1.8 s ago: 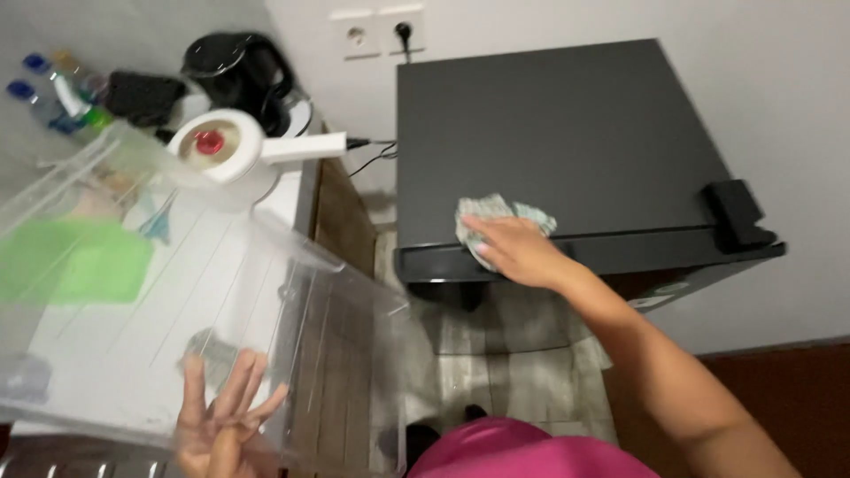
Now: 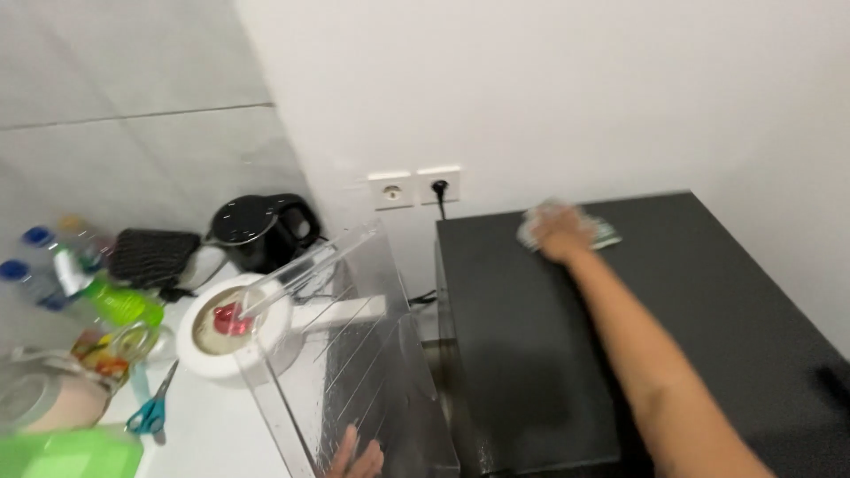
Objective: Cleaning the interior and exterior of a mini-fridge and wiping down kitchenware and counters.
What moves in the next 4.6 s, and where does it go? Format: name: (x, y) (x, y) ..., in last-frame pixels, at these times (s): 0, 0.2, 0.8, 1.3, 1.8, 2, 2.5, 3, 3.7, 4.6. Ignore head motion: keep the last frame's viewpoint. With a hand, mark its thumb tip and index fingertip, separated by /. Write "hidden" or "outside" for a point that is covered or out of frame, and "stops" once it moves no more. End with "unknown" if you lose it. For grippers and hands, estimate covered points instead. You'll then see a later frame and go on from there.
clear plastic fridge tray: (339, 365) (332, 374) (298, 416) outside outside outside outside outside outside outside
green and white checked cloth: (564, 228) (630, 223) (666, 405) (584, 396) stops
black mini-fridge door with white shelves: outside outside outside outside (699, 472) (696, 472) (682, 472) outside outside outside
right hand: (532, 227)/(539, 207) (589, 219)/(602, 203) (610, 417)/(607, 372) outside outside outside outside/(517, 468) outside/(520, 477) outside outside

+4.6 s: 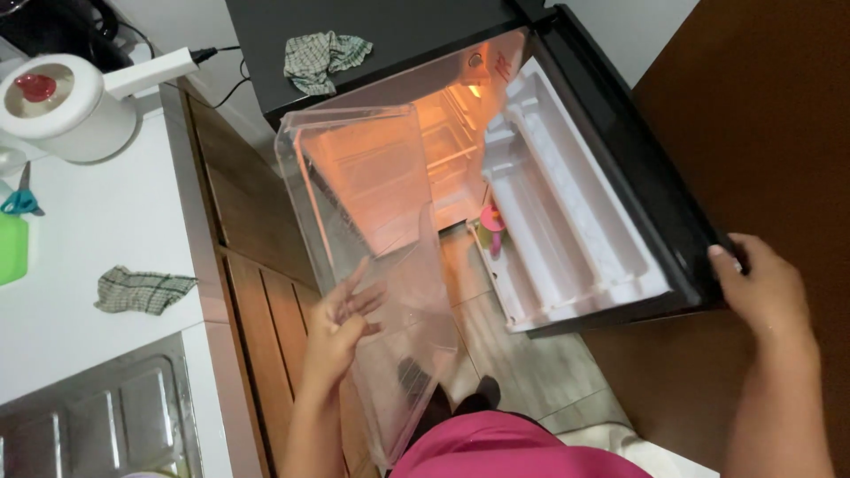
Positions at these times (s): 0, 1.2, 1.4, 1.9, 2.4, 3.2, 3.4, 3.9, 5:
clear plastic fridge tray: (372, 266) (405, 220) (376, 248) (380, 276) (386, 264) (407, 196) (409, 191) (413, 187) (417, 162)
black mini-fridge door with white shelves: (598, 199) (542, 166) stops
left hand: (360, 315)/(360, 266) (347, 302)/(348, 256) (343, 306)/(337, 294) (289, 345)/(319, 306) (341, 280)/(334, 251) (386, 228)/(377, 205) (384, 226)/(381, 203) (365, 214)/(374, 198) (361, 228)/(371, 220)
right hand: (713, 248)/(734, 237) (495, 264)/(490, 225) (463, 286)/(477, 238) (438, 276)/(439, 254) (463, 234)/(454, 248) (459, 194)/(447, 197) (464, 188)/(452, 189) (463, 189)/(457, 191) (461, 175)/(452, 177)

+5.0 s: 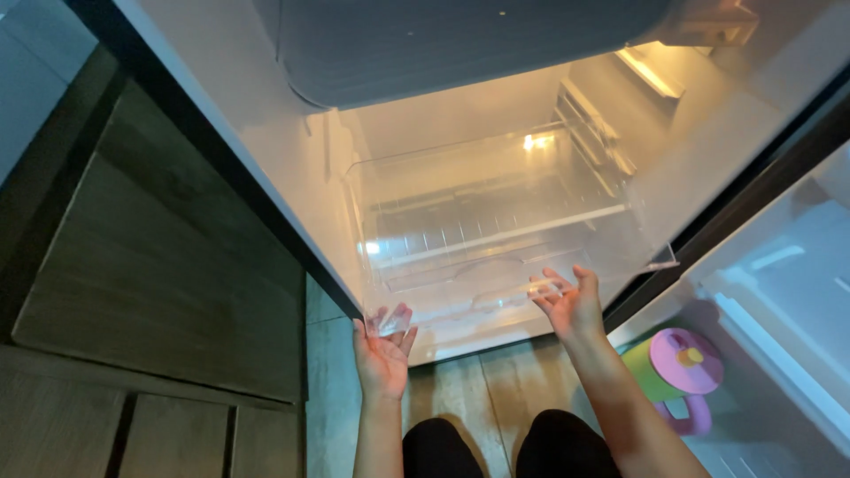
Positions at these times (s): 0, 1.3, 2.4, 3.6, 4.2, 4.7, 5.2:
clear plastic fridge tray: (498, 226) (472, 157) (601, 163) stops
black mini-fridge door with white shelves: (777, 312) (777, 312) (777, 312) outside outside outside outside
left hand: (358, 321)/(384, 311) (357, 205)/(367, 205) (467, 297)/(487, 276) outside outside outside outside
right hand: (578, 268)/(554, 270) (537, 147)/(538, 168) outside unknown

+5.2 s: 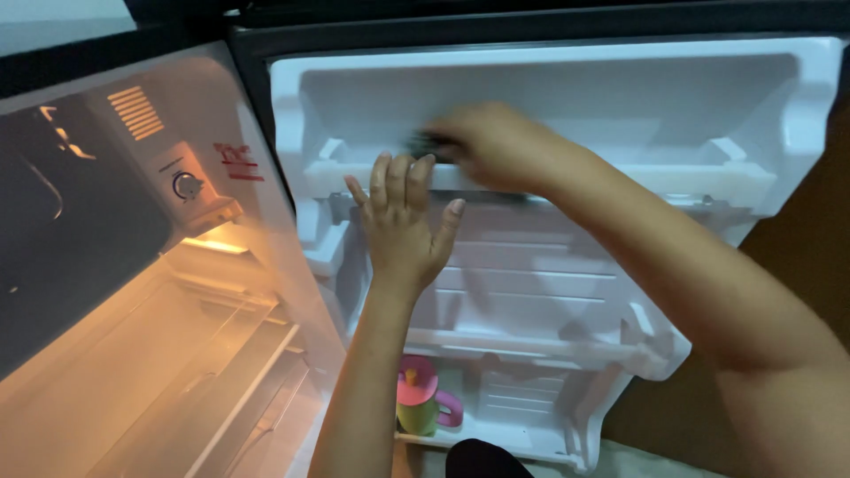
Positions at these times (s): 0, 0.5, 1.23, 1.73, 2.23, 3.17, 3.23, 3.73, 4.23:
green and white checked cloth: (436, 149) (563, 183) (597, 206) (550, 205) (560, 216) (580, 235) (559, 225) (391, 197) (602, 223)
black mini-fridge door with white shelves: (531, 252) (504, 256) (501, 260) (513, 266) (446, 287) stops
left hand: (458, 203)/(428, 162) (452, 206)/(418, 159) (450, 211)/(394, 155) (451, 214)/(406, 160) (473, 294)/(444, 240) (450, 386)/(421, 341) (447, 386)/(419, 342) (445, 387)/(420, 351) (431, 397)/(411, 363)
right hand: (451, 153)/(426, 133) (572, 149)/(577, 149) (554, 123)/(569, 140) (528, 134)/(557, 147) unknown

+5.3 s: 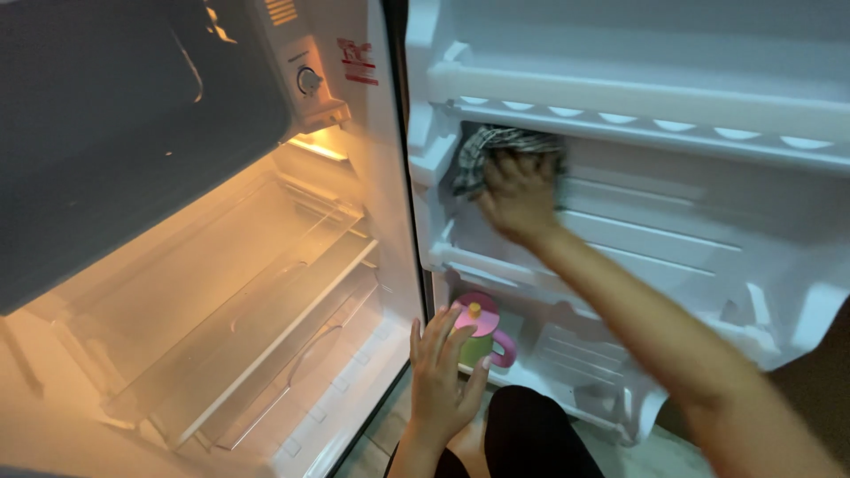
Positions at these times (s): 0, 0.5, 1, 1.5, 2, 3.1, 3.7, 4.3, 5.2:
green and white checked cloth: (505, 153) (419, 179) (408, 173) (428, 218) (445, 269) (487, 305) (476, 315) (675, 378) outside
black mini-fridge door with white shelves: (611, 206) (611, 206) (611, 206) (611, 206) (611, 206) (611, 206) (611, 206) (611, 206) (647, 215)
left hand: (484, 360)/(471, 329) (467, 374)/(453, 346) (452, 371)/(440, 343) (454, 364)/(442, 339) (459, 366)/(446, 338) (471, 376)/(462, 346) (488, 374)/(477, 346) (582, 350)/(580, 318) (616, 315)/(594, 305)
right hand: (477, 199)/(479, 166) (411, 209)/(406, 189) (389, 211)/(400, 182) (404, 252)/(404, 239) (469, 293)/(465, 273) (527, 309)/(534, 297) (452, 289)/(468, 266) (667, 348)/(693, 345) (815, 284)/outside

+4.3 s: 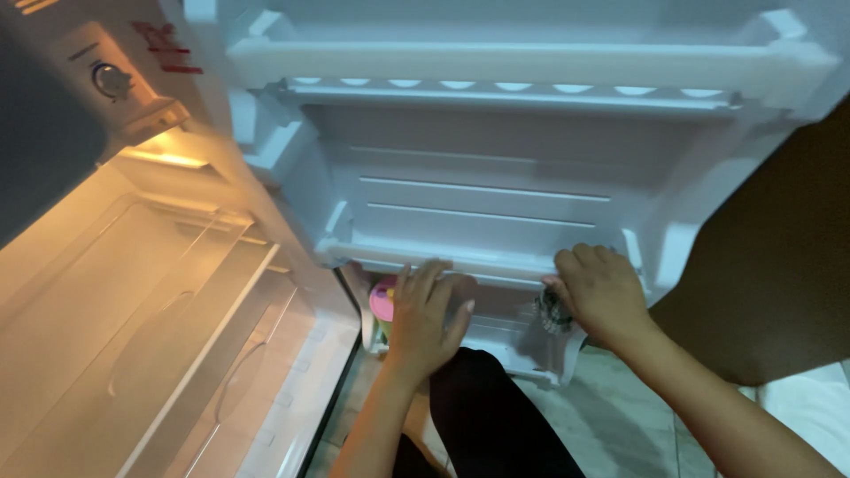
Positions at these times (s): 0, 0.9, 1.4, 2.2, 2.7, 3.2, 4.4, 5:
green and white checked cloth: (555, 305) (715, 157) (658, 131) (597, 175) (363, 178) (476, 175) (397, 193) (487, 247)
black mini-fridge door with white shelves: (485, 173) (487, 159) (482, 158) (477, 162) (440, 156) stops
left hand: (468, 304)/(460, 272) (497, 259)/(476, 253) (495, 260)/(476, 255) (487, 258)/(471, 251) (470, 278)/(454, 241) (382, 332)/(365, 304) (354, 375)/(338, 348) (374, 370)/(362, 344)
right hand: (544, 280)/(566, 270) (655, 189)/(747, 141) (619, 183)/(626, 147) (614, 217)/(580, 202) (396, 208)/(364, 201) (492, 203)/(470, 195) (426, 204)/(397, 198) (487, 266)/(492, 239)

